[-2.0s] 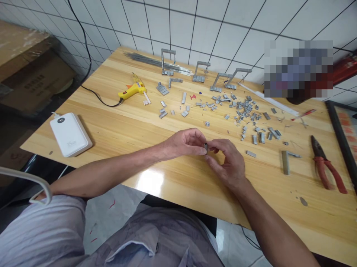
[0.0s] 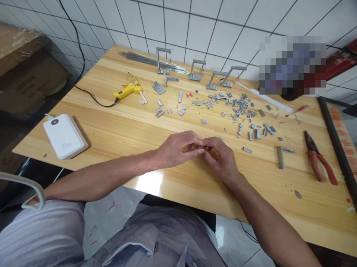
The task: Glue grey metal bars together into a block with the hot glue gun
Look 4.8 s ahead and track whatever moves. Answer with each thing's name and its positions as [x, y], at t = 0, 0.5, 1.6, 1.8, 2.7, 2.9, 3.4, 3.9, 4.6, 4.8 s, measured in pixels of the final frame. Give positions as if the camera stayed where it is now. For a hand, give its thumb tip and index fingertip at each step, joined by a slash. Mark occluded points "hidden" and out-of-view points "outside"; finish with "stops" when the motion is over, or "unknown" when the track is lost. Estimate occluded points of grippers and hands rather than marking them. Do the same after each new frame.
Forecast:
small grey metal bar: [203, 147] hidden [199, 142] [197, 142] [200, 144] [200, 144] [200, 145] stops
left hand: [204, 151]/[205, 148] [205, 148]/[199, 149] [202, 147]/[204, 142] [200, 145]/[201, 142] [199, 148]/[201, 143] stops
right hand: [201, 150]/[199, 147] [202, 150]/[199, 149] [233, 131]/[227, 128] [229, 129]/[224, 130] [203, 147]/[202, 143] [203, 148]/[201, 143] [202, 148]/[202, 143] [202, 148]/[203, 144] [204, 149]/[206, 145] [204, 148]/[207, 145]

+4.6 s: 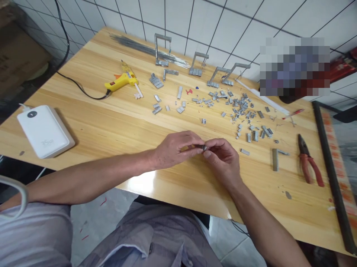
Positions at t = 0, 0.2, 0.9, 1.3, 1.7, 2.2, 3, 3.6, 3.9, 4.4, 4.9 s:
small grey metal bar: [203, 148] [203, 148] [203, 149] [203, 149] [195, 140] stops
left hand: [203, 151]/[206, 148] [202, 151]/[206, 147] [202, 151]/[207, 147] [202, 153]/[207, 148] [199, 144]/[200, 142] [195, 140]/[199, 139] [195, 140]/[198, 140] [198, 142]/[199, 142] stops
right hand: [205, 151]/[207, 147] [205, 151]/[207, 147] [205, 150]/[207, 151] [205, 150]/[205, 153] [212, 144]/[214, 146] [220, 135]/[216, 132] [279, 127]/[272, 125] [263, 125]/[258, 127] [258, 122]/[252, 120] [251, 119]/[249, 121] [252, 119]/[254, 120]

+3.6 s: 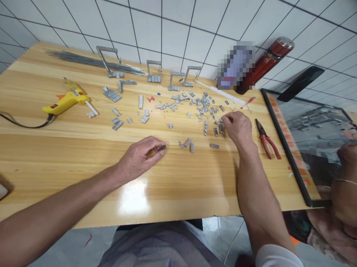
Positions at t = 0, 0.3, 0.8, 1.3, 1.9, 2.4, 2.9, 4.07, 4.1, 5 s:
small grey metal bar: [162, 148] [163, 147] [164, 148] [162, 147] [161, 146] [163, 147] [160, 145] [148, 131] [149, 132] [155, 139]
left hand: [164, 150]/[166, 149] [165, 150]/[167, 149] [165, 151]/[168, 149] [163, 150]/[166, 148] [162, 149]/[165, 146] [163, 151]/[166, 146] [162, 148]/[164, 144] [153, 135]/[151, 129] [153, 135]/[151, 129] [157, 142]/[157, 139]
right hand: [225, 118]/[221, 120] [220, 116]/[216, 115] [214, 115]/[213, 116] [212, 116]/[214, 115] [176, 142]/[173, 144] [171, 147]/[169, 148] [170, 149]/[168, 148] [165, 154]/[162, 154] [164, 155]/[160, 156] [165, 146]/[163, 149]

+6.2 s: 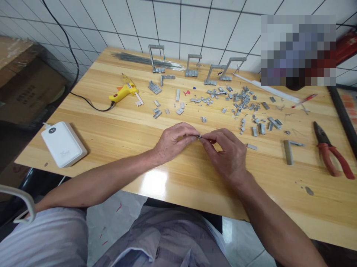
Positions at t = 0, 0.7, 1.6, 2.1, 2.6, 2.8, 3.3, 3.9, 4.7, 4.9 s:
small grey metal bar: [198, 136] [197, 137] [198, 139] [197, 140] stops
left hand: [197, 139]/[201, 136] [199, 137]/[198, 139] [199, 139]/[197, 140] [198, 143]/[196, 141] [195, 147]/[193, 146] [195, 148]/[193, 146] [198, 144]/[193, 142] [196, 144]/[193, 143] [196, 144]/[193, 143] [200, 146]/[194, 142]
right hand: [204, 137]/[202, 140] [202, 138]/[201, 141] [202, 140]/[200, 141] [203, 139]/[200, 142] [202, 145]/[199, 147] [202, 145]/[199, 148] [204, 143]/[202, 146] [200, 142]/[197, 143] [200, 144]/[199, 146] [200, 144]/[198, 146]

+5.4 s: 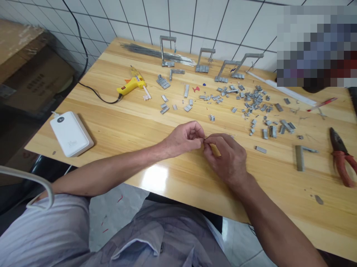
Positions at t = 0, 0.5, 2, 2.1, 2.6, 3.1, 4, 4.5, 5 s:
small grey metal bar: [204, 141] [201, 136] [206, 135] [206, 134] [207, 132] [210, 135] [208, 137] [207, 136] [197, 125]
left hand: [203, 144]/[201, 138] [202, 139]/[199, 135] [206, 138]/[209, 135] [208, 139]/[209, 136] [209, 134]/[209, 132] [209, 135]/[209, 136] [209, 139]/[206, 140] [207, 133]/[204, 135] [198, 131]/[200, 126]
right hand: [209, 143]/[205, 145] [214, 138]/[215, 141] [217, 134]/[219, 130] [216, 134]/[219, 132] [216, 135]/[217, 132] [215, 137]/[214, 135] [212, 140]/[211, 139] [213, 138]/[212, 135] [221, 132]/[219, 130]

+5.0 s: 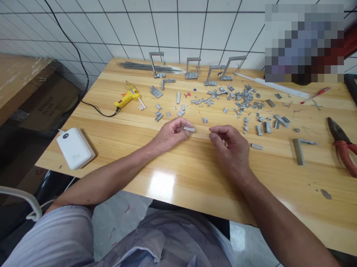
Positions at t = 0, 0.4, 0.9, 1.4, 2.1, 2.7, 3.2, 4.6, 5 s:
small grey metal bar: [189, 129] [188, 138] [188, 128] [186, 122] [197, 137] stops
left hand: [191, 134]/[192, 129] [187, 141]/[193, 136] [191, 131]/[192, 130] [187, 126]/[190, 123] [198, 138]/[196, 134] [197, 138]/[195, 132] [199, 141]/[195, 134] [198, 131]/[195, 133] [202, 140]/[194, 138]
right hand: [212, 133]/[209, 131] [211, 134]/[207, 133] [198, 144]/[194, 143] [205, 136]/[202, 131] [200, 142]/[198, 138] [201, 142]/[199, 139] [204, 140]/[201, 138] [199, 142]/[198, 131] [206, 138]/[202, 134]

